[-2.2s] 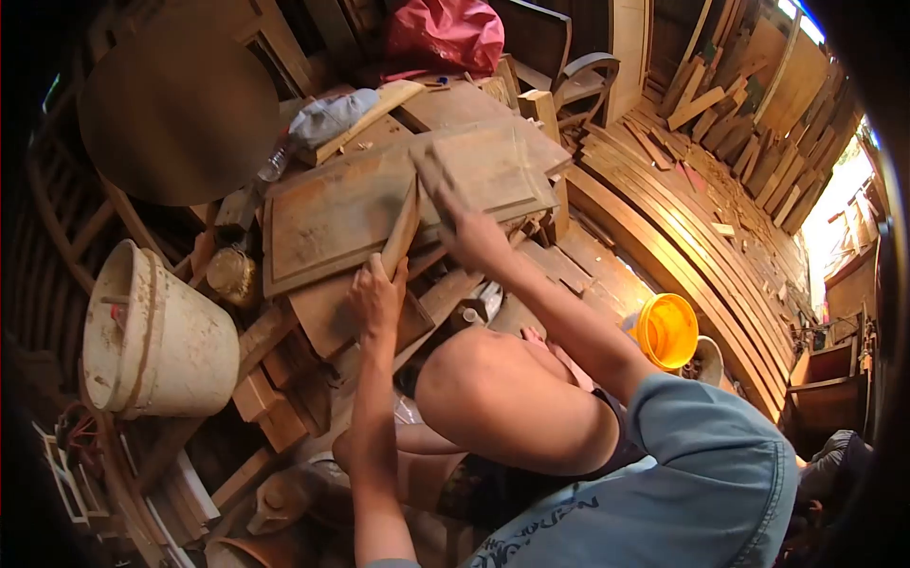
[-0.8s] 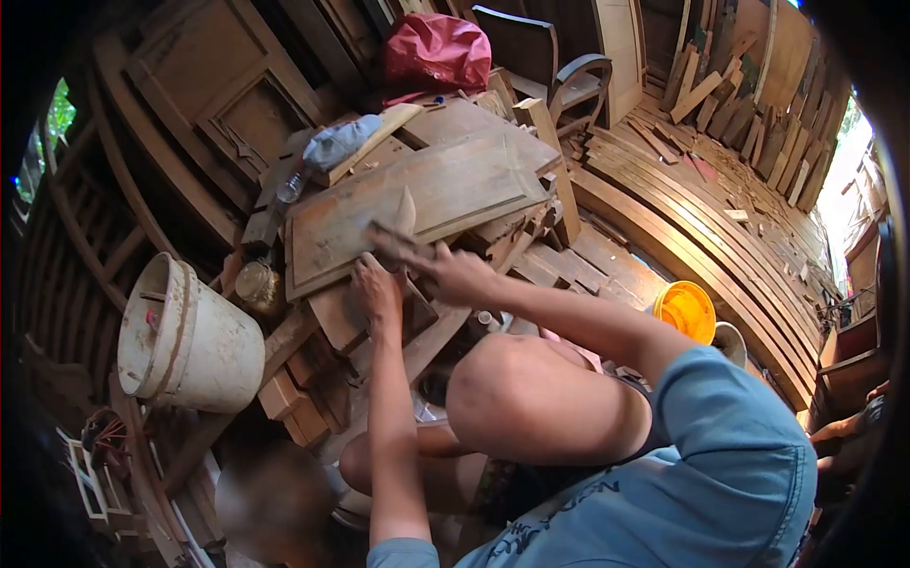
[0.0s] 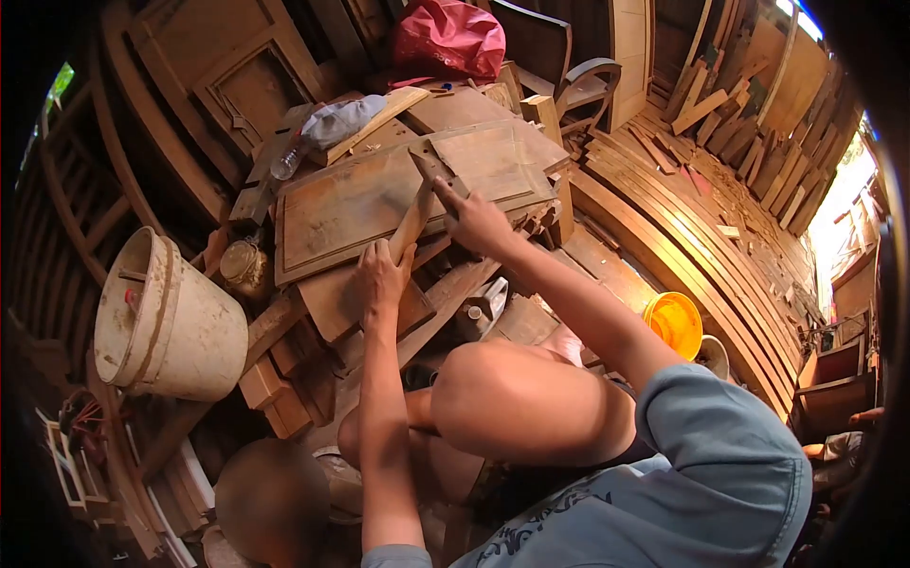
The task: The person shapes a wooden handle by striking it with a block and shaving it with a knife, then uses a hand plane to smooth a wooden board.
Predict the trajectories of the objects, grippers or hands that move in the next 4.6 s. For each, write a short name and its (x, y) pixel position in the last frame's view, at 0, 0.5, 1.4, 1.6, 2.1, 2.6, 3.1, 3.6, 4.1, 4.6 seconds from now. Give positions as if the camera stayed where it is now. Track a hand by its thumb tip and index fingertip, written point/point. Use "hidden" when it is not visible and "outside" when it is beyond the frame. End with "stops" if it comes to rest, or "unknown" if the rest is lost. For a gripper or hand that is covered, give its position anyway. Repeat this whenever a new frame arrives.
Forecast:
dark wooden block tool: (442, 180) (433, 207) (436, 208) (428, 243) (437, 207) (451, 200) (413, 243) (425, 217) (435, 211) (420, 246)
left hand: (414, 246)/(387, 251) (414, 247)/(385, 250) (405, 244)/(384, 234) (403, 243)/(384, 236) (400, 238)/(382, 237) (404, 244)/(387, 230) (400, 246)/(383, 234) stops
right hand: (448, 235)/(434, 195) (443, 239)/(428, 200) (445, 246)/(433, 205) (446, 266)/(431, 225) (443, 247)/(436, 209) (462, 249)/(472, 198) (424, 268)/(415, 225) (438, 262)/(446, 213) (448, 243)/(473, 233) (439, 262)/(465, 251)

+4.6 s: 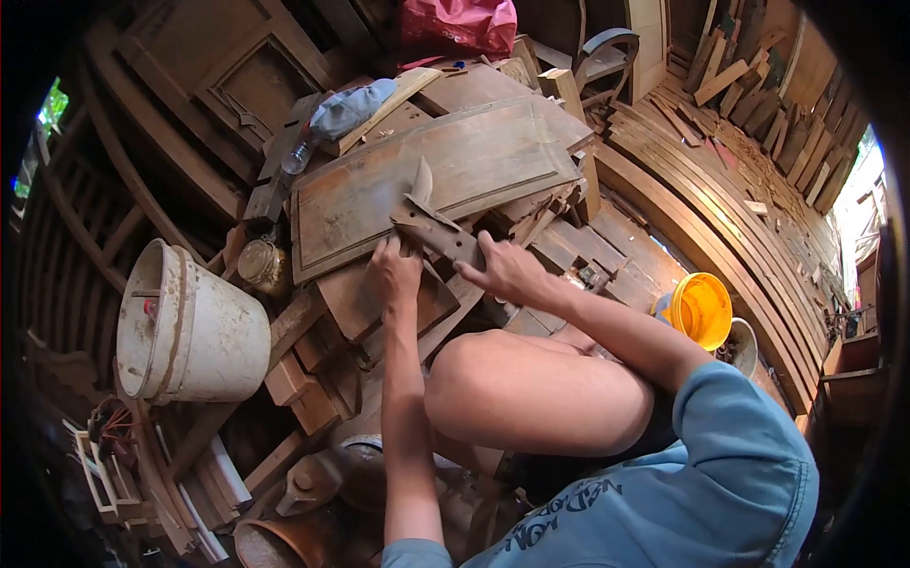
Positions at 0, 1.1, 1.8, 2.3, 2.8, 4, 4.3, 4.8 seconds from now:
dark wooden block tool: (439, 237) (455, 232) (450, 191) (451, 225) (450, 204) (448, 232) (444, 234) (449, 176)
pointed light wooden piece: (417, 203) (421, 218) (419, 221) (425, 211) (426, 223) (439, 203) (439, 200) (430, 215)
left hand: (414, 239)/(398, 223) (418, 243)/(404, 227) (422, 245)/(409, 227) (425, 242)/(402, 229) (430, 237)/(409, 234) (431, 236)/(407, 238) stops
right hand: (460, 253)/(488, 239) (465, 253)/(492, 241) (455, 220)/(482, 215) (460, 239)/(490, 226) (459, 227)/(491, 221) (464, 245)/(490, 231) (460, 252)/(489, 237) (457, 222)/(486, 208)

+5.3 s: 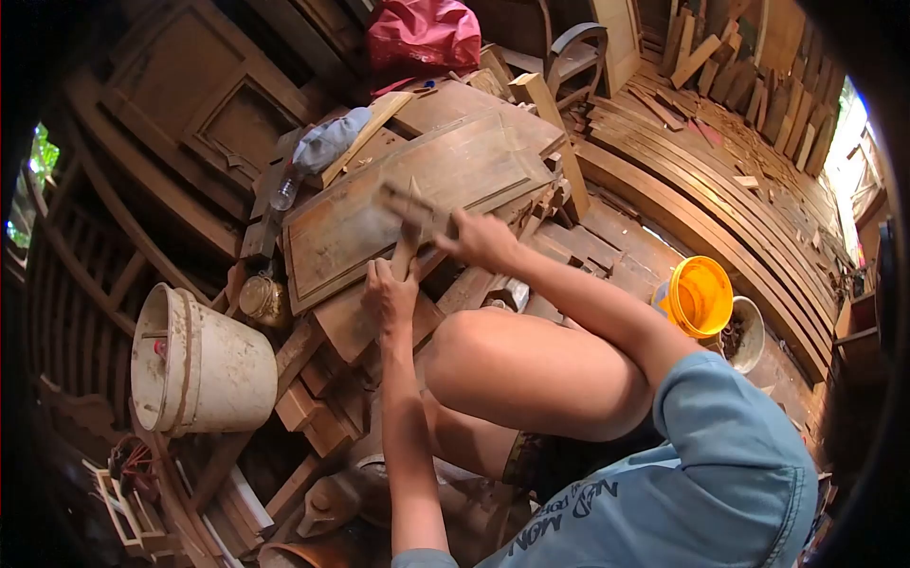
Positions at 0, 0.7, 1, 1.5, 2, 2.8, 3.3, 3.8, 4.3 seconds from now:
dark wooden block tool: (424, 214) (423, 197) (422, 201) (426, 176) (415, 257) (422, 241) (428, 195) (432, 235) (435, 240)
right hand: (436, 240)/(462, 223) (433, 231)/(460, 221) (433, 241)/(460, 228) (432, 215)/(458, 217) (432, 266)/(459, 249) (438, 267)/(466, 252) (441, 239)/(470, 230) (443, 251)/(472, 238) (449, 266)/(476, 249)

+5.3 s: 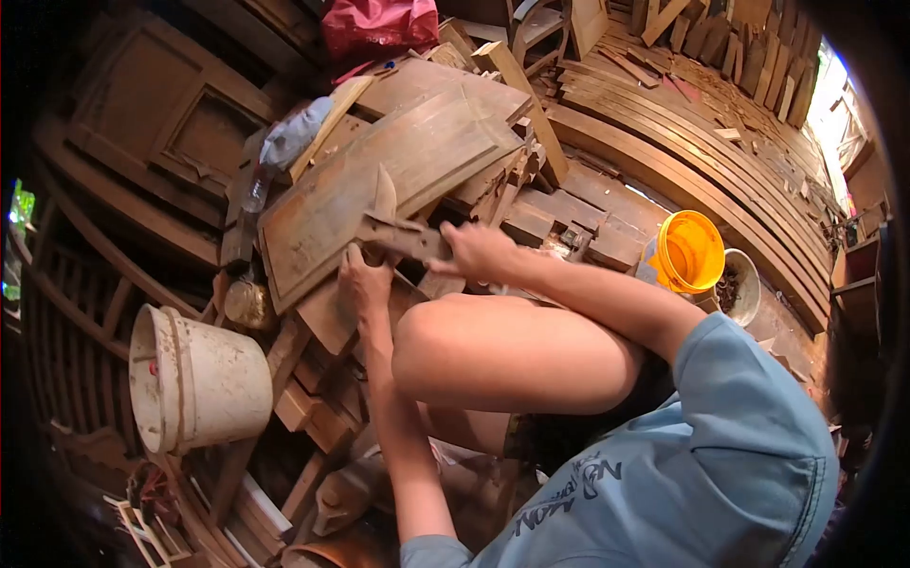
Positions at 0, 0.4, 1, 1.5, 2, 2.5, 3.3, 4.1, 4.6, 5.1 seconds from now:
dark wooden block tool: (405, 239) (394, 184) (394, 178) (410, 239) (394, 198) (402, 180) (406, 240) (398, 168) (398, 173) (395, 240)
pointed light wooden piece: (381, 210) (381, 225) (381, 222) (380, 210) (380, 234) (384, 221) (387, 208) (384, 216) (384, 219) (385, 205)
right hand: (422, 243)/(450, 222) (407, 216)/(437, 200) (412, 226)/(440, 207) (426, 250)/(450, 223) (413, 240)/(443, 218) (420, 224)/(450, 207) (421, 248)/(450, 228) (408, 206)/(440, 195) (410, 221)/(441, 209) (413, 243)/(438, 218)

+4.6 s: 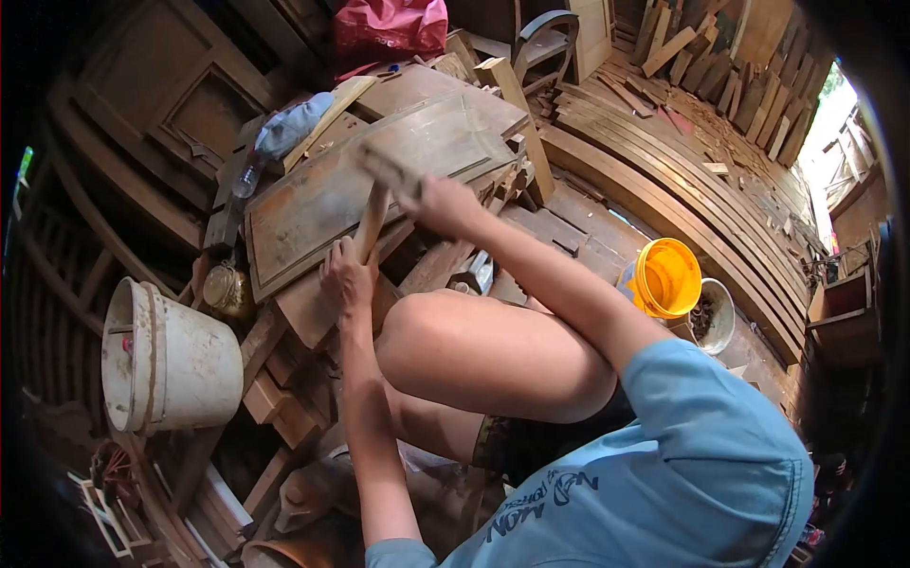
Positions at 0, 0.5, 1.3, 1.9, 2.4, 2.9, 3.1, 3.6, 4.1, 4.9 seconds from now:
dark wooden block tool: (392, 173) (382, 239) (384, 199) (388, 193) (381, 184) (388, 228) (390, 235) (390, 188) (387, 189) (391, 243)
right hand: (399, 222)/(430, 213) (400, 244)/(426, 222) (397, 233)/(426, 221) (397, 234)/(425, 214) (394, 227)/(422, 214) (404, 248)/(432, 227) (406, 263)/(432, 241) (397, 226)/(430, 217) (397, 227)/(428, 223) (405, 250)/(435, 230)

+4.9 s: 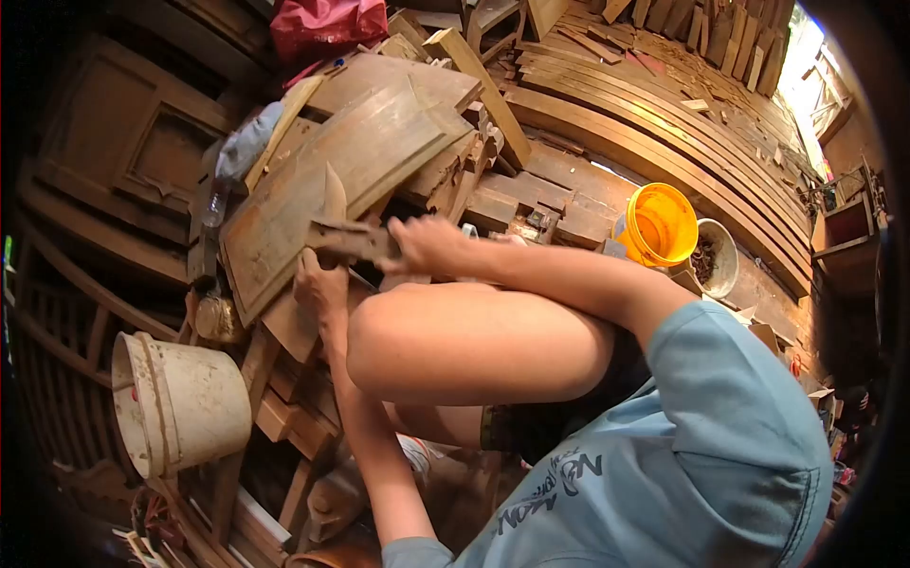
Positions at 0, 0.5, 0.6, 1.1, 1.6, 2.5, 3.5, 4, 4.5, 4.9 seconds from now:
dark wooden block tool: (357, 243) (344, 211) (354, 245) (350, 210) (334, 184) (333, 186) (356, 242) (329, 195) (342, 217) (331, 188)
pointed light wooden piece: (333, 212) (332, 227) (333, 214) (331, 230) (329, 227) (328, 227) (330, 213) (329, 230) stops
right hand: (371, 247)/(400, 220) (361, 240)/(392, 220) (370, 248)/(399, 223) (368, 243)/(400, 221) (356, 234)/(386, 211) (355, 239)/(386, 214) (374, 258)/(401, 231) (347, 232)/(377, 212) (358, 238)/(391, 220) (352, 235)/(379, 212)

